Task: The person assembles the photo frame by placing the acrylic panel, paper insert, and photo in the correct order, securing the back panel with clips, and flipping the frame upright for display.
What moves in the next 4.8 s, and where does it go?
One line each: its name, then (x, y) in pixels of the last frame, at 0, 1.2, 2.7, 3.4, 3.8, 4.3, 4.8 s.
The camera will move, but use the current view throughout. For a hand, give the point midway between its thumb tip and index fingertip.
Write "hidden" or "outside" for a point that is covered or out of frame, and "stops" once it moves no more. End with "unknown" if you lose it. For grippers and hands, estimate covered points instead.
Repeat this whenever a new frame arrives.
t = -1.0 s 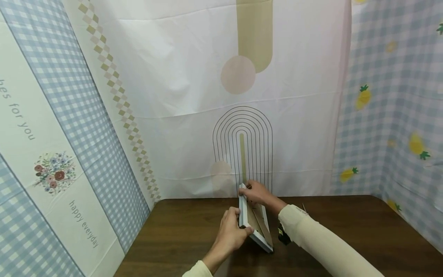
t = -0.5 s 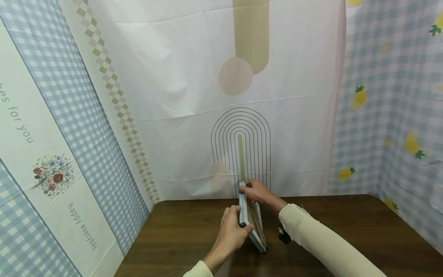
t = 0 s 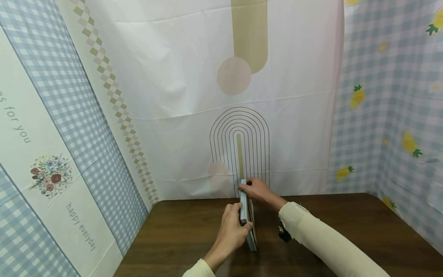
light wooden photo frame: (248, 216) (253, 208) (255, 212) (255, 215) (256, 218) stops
left hand: (249, 212) (262, 216) (270, 226) (271, 233) (274, 233) (277, 238) (275, 241)
right hand: (242, 188) (255, 183) (267, 193) (269, 198) (271, 200) (273, 202) (273, 205)

